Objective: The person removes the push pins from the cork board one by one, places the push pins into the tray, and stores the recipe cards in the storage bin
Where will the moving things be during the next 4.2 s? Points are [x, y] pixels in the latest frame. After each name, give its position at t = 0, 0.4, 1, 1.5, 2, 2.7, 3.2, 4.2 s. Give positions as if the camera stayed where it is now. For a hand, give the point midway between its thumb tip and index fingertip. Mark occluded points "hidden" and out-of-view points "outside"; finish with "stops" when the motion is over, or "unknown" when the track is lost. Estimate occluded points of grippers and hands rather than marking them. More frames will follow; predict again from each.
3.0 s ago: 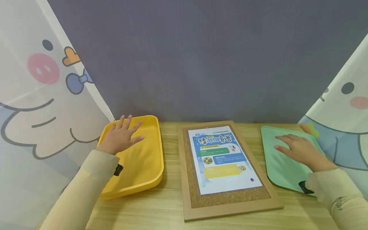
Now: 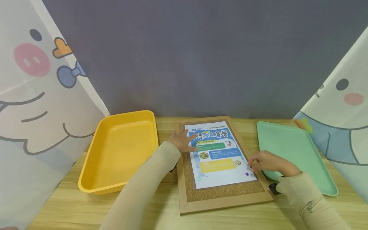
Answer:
left hand: [197, 144] [200, 147] [200, 151] [200, 153] stops

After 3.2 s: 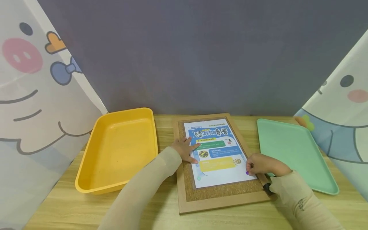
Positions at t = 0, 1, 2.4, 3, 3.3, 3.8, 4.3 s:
purple push pin: [247, 172] [247, 173] [247, 163] [252, 163] [257, 164] [264, 164] [270, 164]
right hand: [253, 177] [253, 178] [252, 168] [260, 166] [264, 168] [269, 170] [276, 169]

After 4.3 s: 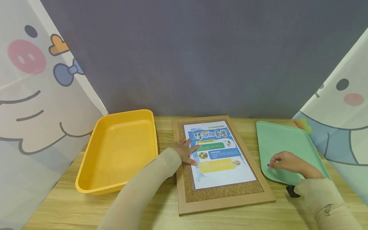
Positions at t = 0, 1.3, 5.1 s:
purple push pin: [269, 165] [284, 161] [275, 157]
right hand: [275, 170] [290, 166] [283, 161]

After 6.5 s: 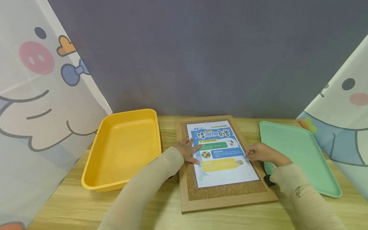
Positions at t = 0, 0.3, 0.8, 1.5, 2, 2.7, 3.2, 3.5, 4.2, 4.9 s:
right hand: [249, 161] [245, 162] [233, 163] [213, 167] [204, 175] [201, 180] [202, 182] stops

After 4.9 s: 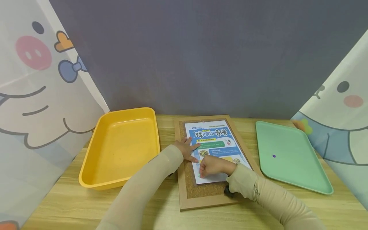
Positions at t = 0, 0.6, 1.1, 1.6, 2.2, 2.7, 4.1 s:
pale green push pin: [200, 176] [200, 177] [200, 176] [200, 176] [200, 175] [201, 173] [214, 169]
right hand: [201, 181] [202, 181] [202, 181] [202, 181] [202, 180] [202, 178] [218, 173]

